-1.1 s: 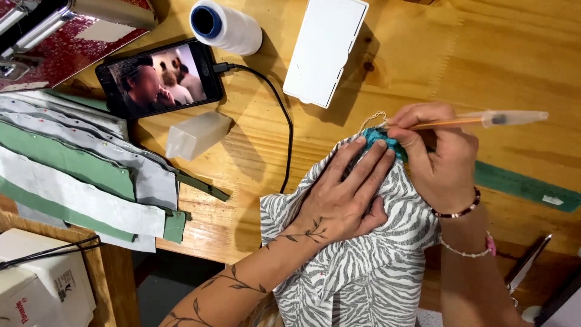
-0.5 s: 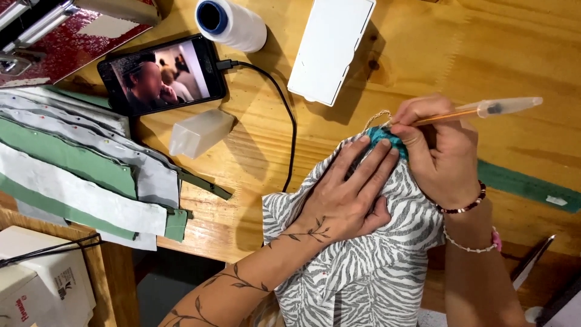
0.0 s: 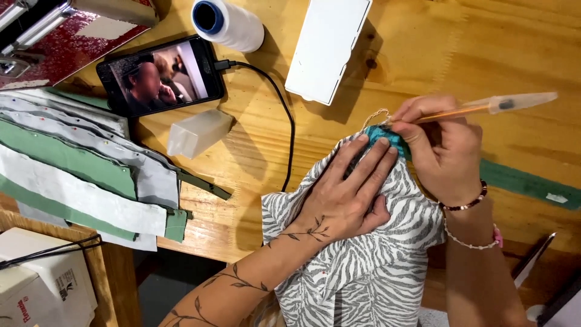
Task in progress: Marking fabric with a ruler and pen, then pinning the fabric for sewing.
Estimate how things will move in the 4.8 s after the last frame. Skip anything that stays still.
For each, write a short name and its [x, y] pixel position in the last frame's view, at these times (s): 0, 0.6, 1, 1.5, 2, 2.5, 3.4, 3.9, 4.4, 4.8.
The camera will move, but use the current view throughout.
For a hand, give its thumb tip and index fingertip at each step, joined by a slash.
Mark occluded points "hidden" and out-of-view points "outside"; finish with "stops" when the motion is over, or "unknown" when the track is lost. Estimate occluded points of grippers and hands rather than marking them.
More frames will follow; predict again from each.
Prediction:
orange pen with clear cap: [472, 109] [488, 108] [492, 104] [478, 104] [475, 134] outside [472, 254] [493, 211] [477, 184] outside
zebra-print fabric: [356, 241] [357, 241] [356, 241] [356, 242] [358, 241] [359, 260] [354, 248] [364, 227] [376, 201] outside
green plastic ruler: [499, 177] [499, 177] [499, 177] [499, 177] [492, 167] [511, 122] stops
left hand: [380, 193]/[394, 151] [378, 192]/[393, 151] [379, 194]/[394, 151] [379, 194]/[394, 151] [376, 191]/[382, 174] [326, 249]/[334, 239] [303, 268]/[316, 261] [308, 262]/[321, 249] [312, 282]/[287, 232] [377, 320]/[347, 241]
right hand: [399, 117]/[405, 117] [412, 121]/[419, 121] [418, 119]/[424, 120] [401, 117]/[407, 116] [432, 164]/[477, 171] [502, 164]/[533, 193] [426, 268]/[449, 293] [474, 248]/[460, 238] [441, 210]/[449, 198] outside

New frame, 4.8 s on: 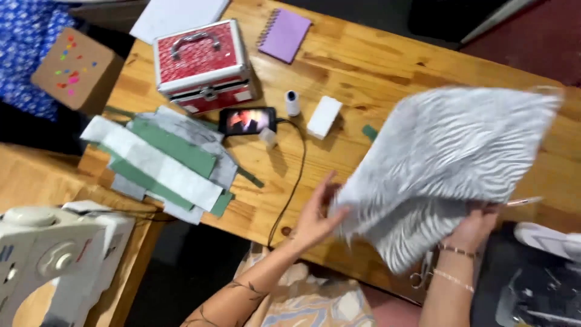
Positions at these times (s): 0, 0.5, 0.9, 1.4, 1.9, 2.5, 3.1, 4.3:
orange pen with clear cap: [517, 203] [433, 180] [388, 180] [374, 180] hidden hidden hidden [362, 217]
zebra-print fabric: [445, 173] [430, 118] stops
cream fabric piece: hidden hidden hidden outside outside outside outside [292, 303]
left hand: [345, 209]/[333, 171] [323, 227]/[325, 209] [310, 221]/[312, 208] [260, 250]/[261, 244] outside outside outside outside
right hand: [459, 192]/[476, 186] [412, 172]/[414, 178] [390, 193]/[390, 185] [365, 191]/[368, 181] [173, 251]/[161, 253] outside outside [363, 257]/[377, 227]

